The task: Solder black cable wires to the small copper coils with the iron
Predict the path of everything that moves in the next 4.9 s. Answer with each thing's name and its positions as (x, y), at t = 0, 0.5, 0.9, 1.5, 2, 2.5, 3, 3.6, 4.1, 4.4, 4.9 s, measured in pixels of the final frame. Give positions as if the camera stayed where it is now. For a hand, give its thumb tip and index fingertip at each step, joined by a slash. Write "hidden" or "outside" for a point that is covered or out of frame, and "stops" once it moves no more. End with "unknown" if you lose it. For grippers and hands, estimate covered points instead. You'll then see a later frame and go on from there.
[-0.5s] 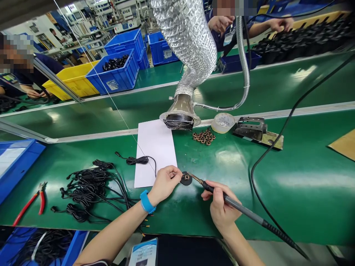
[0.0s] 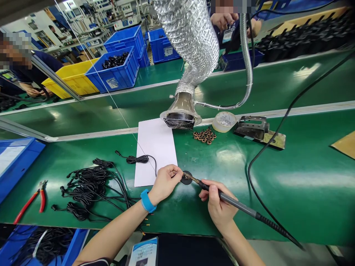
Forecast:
soldering iron: (229, 199) (232, 194) (231, 194) (232, 194) (230, 197) (197, 186) (194, 186) (199, 188) (227, 211) stops
thin solder wire: (112, 98) (112, 99) (112, 99) (113, 99) (113, 100) (113, 100) (119, 101) (116, 102) stops
right hand: (211, 187)/(203, 182) (218, 181)/(208, 180) (217, 181)/(207, 180) (219, 182)/(209, 180) (212, 181)/(205, 176) (188, 174)/(185, 162) (187, 175)/(183, 163) (192, 178)/(191, 166) (211, 197)/(206, 191) stops

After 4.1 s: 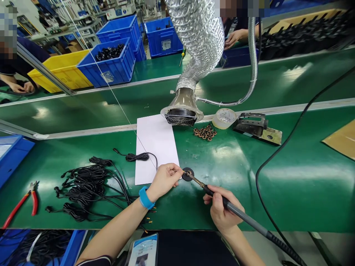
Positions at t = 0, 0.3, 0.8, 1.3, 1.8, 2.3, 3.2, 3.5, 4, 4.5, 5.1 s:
soldering iron: (230, 206) (227, 205) (230, 205) (229, 203) (202, 188) (200, 189) (227, 211) (228, 215) (225, 214) (229, 214) (223, 205)
thin solder wire: (115, 96) (115, 96) (113, 96) (115, 96) (114, 97) (117, 98) (113, 95) (114, 95) (113, 97) (114, 96) (105, 80)
right hand: (214, 193)/(210, 188) (211, 192)/(206, 186) (213, 191)/(208, 186) (213, 190)/(209, 184) (193, 176)/(190, 164) (191, 177)/(190, 165) (212, 196)/(209, 188) (214, 200)/(209, 194) (210, 197)/(205, 192) (215, 198)/(210, 192) (210, 191)/(207, 184)

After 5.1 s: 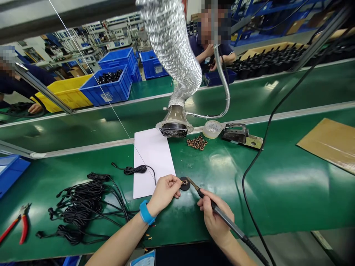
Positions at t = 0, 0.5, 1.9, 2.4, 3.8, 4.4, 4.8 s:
soldering iron: (217, 210) (201, 199) (215, 188) (218, 191) (217, 191) (220, 192) (209, 180)
bundled black cable: (139, 169) (139, 170) (138, 171) (136, 174) (138, 172) (147, 168) (141, 168)
small copper coil: (185, 182) (188, 183) (196, 177) (195, 177) (196, 175) (200, 174) (192, 163)
thin solder wire: (113, 108) (111, 97) (81, 97) stops
left hand: (184, 181)/(182, 185) (185, 184)/(183, 183) (192, 177)/(192, 181) (190, 178)/(188, 181) (192, 178)/(190, 180) (152, 158)/(159, 161) (128, 171)/(129, 170)
right hand: (205, 198)/(201, 191) (195, 190)/(192, 175) (200, 180)/(201, 168) (200, 180)/(202, 168) (199, 179)/(203, 166) (203, 179)/(205, 168) (197, 168)/(188, 158)

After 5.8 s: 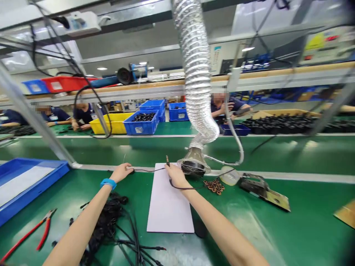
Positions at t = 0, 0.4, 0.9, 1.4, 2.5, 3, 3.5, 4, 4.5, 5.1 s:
soldering iron: (169, 169) (211, 215) (248, 209) (248, 212) (251, 213) stops
small copper coil: (179, 174) (172, 168) stops
small copper coil: hidden hidden hidden (209, 186) (209, 209) (203, 224) stops
thin solder wire: (162, 142) (162, 142) (162, 142) (162, 142) (162, 142) (162, 142) (173, 149) (168, 148) (160, 145) (156, 144)
left hand: (136, 169)/(133, 170) (182, 193)/(178, 198) (207, 191)/(204, 187) (208, 190)/(206, 187) (209, 214)/(206, 212) (205, 223)/(201, 221) (201, 220)/(198, 224) (197, 224)/(196, 232) (202, 219)/(200, 227) (200, 219)/(197, 222)
right hand: (166, 175)/(166, 169) (208, 208)/(202, 201) (241, 197)/(237, 190) (240, 198)/(236, 192) (243, 200)/(239, 193) stops

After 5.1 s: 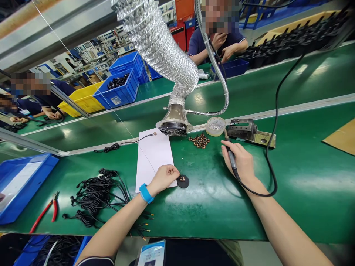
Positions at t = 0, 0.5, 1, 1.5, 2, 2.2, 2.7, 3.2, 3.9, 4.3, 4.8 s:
soldering iron: (232, 159) (232, 158) (232, 158) (232, 158) (233, 159) (232, 159) (231, 162) (226, 163) (225, 164) (200, 186) (200, 194)
bundled black cable: hidden hidden hidden hidden hidden hidden (105, 191) (105, 203) (97, 188) (115, 185) (121, 188)
thin solder wire: (115, 113) (113, 113) (118, 113) (111, 114) (111, 115) (108, 122) stops
left hand: (180, 174)/(178, 177) (181, 173)/(178, 178) (181, 182)/(182, 187) (177, 181)/(178, 186) (177, 177)/(177, 182) (161, 173)/(165, 182) (115, 193)/(122, 193) (114, 203)/(113, 200) (104, 176)/(106, 179) (144, 175)/(148, 176) (158, 187)/(162, 189)
right hand: (224, 148)/(221, 142) (224, 149)/(221, 142) (224, 149)/(221, 142) (224, 149)/(221, 142) (224, 149)/(222, 142) (222, 150)/(222, 143) (219, 151)/(220, 143) (215, 155)/(216, 146) (215, 156)/(214, 147) (190, 176)/(189, 165) (185, 182)/(186, 173)

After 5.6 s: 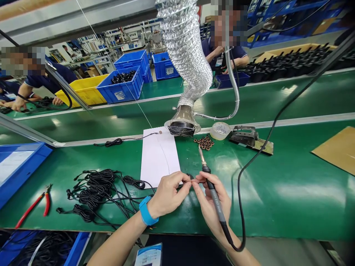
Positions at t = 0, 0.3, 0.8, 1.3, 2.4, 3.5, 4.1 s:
soldering iron: (214, 197) (214, 195) (214, 196) (213, 197) (212, 193) (224, 193) (226, 197)
thin solder wire: (140, 107) (133, 108) (137, 109) (142, 110) (137, 112) (132, 112) (132, 113)
left hand: (190, 184)/(190, 187) (191, 181)/(190, 187) (190, 181)/(190, 188) (189, 182)/(189, 187) (191, 187)/(188, 192) (184, 174)/(184, 176) (185, 174)/(186, 176)
right hand: (196, 185)/(200, 175) (195, 184)/(201, 175) (194, 186)/(199, 177) (192, 186)/(198, 178) (194, 182)/(195, 172) (208, 180)/(206, 172) (208, 184)/(202, 182)

